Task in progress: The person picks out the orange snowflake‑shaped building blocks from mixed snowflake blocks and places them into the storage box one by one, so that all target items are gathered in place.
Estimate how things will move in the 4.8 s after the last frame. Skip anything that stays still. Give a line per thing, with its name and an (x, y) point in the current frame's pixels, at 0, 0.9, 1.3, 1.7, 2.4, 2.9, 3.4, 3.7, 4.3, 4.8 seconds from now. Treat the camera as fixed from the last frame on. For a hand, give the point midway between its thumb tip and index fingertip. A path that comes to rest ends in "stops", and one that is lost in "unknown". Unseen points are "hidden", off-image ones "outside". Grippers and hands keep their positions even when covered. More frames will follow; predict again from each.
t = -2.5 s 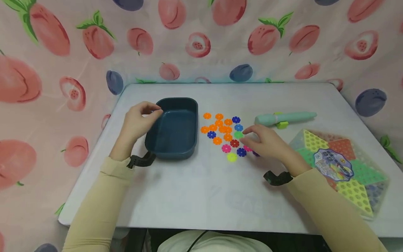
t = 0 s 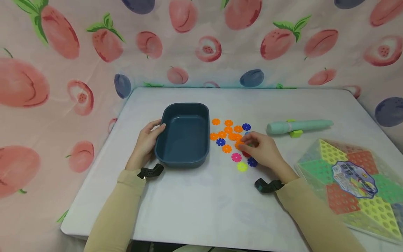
orange snowflake block: (239, 145) (207, 119) (195, 112) (191, 113) (177, 113) (174, 120) (174, 124) stops
left hand: (166, 122) (165, 122) (165, 122) (165, 122) (164, 122) (164, 129) stops
right hand: (241, 144) (209, 118) (198, 111) (193, 112) (180, 113) (177, 119) (178, 123) (178, 121) (211, 110) (239, 131)

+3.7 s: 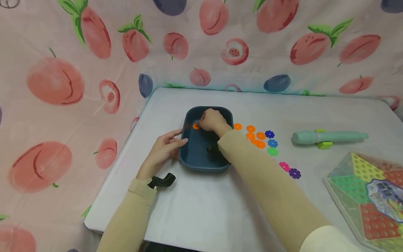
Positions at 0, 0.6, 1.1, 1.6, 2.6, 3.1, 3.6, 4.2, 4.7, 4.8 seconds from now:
orange snowflake block: (256, 143) (256, 143) (256, 143) (256, 143) (256, 143) (256, 143) (256, 144) (254, 143) (251, 137) (252, 135)
right hand: (200, 124) (237, 115) (265, 138) (259, 142) (256, 144) (256, 144) (256, 145) (255, 143) (255, 136) (254, 135)

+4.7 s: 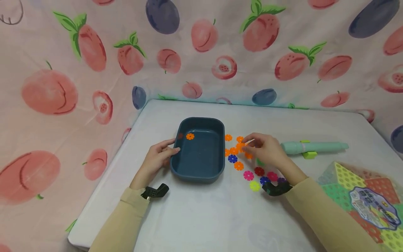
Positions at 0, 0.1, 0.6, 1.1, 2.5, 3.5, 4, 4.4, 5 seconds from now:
orange snowflake block: (241, 146) (241, 144) (243, 140) (234, 133) (191, 136) (190, 144) stops
right hand: (244, 145) (243, 144) (247, 140) (235, 132) (193, 134) (192, 142) (192, 138) (209, 133) (254, 142)

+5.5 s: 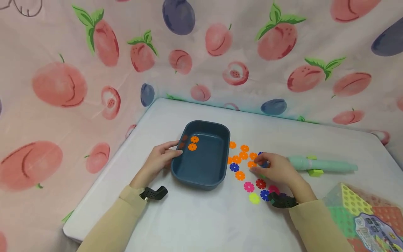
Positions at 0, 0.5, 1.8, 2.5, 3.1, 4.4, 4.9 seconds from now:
orange snowflake block: (252, 165) (256, 164) (258, 164) (256, 160) (246, 151) (210, 144) (200, 149)
right hand: (253, 165) (256, 166) (257, 165) (255, 162) (244, 150) (210, 143) (202, 147)

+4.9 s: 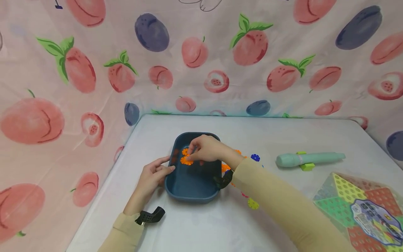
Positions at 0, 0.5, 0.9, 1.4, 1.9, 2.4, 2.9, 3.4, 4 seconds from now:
orange snowflake block: (188, 160) (183, 164) stops
right hand: (190, 158) (184, 162) (183, 166) (184, 163) (185, 162) (185, 162) (182, 159) (190, 151) (217, 153)

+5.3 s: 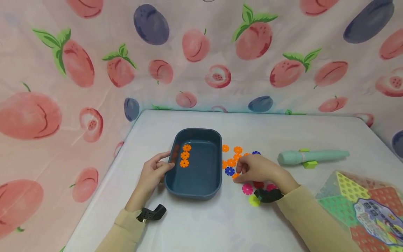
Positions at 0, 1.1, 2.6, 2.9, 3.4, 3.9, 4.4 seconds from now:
orange snowflake block: (236, 177) (240, 177) (229, 162) (227, 157) (207, 157) (186, 160) (180, 170)
right hand: (238, 178) (241, 177) (231, 166) (227, 159) (207, 158) (187, 159) (181, 169)

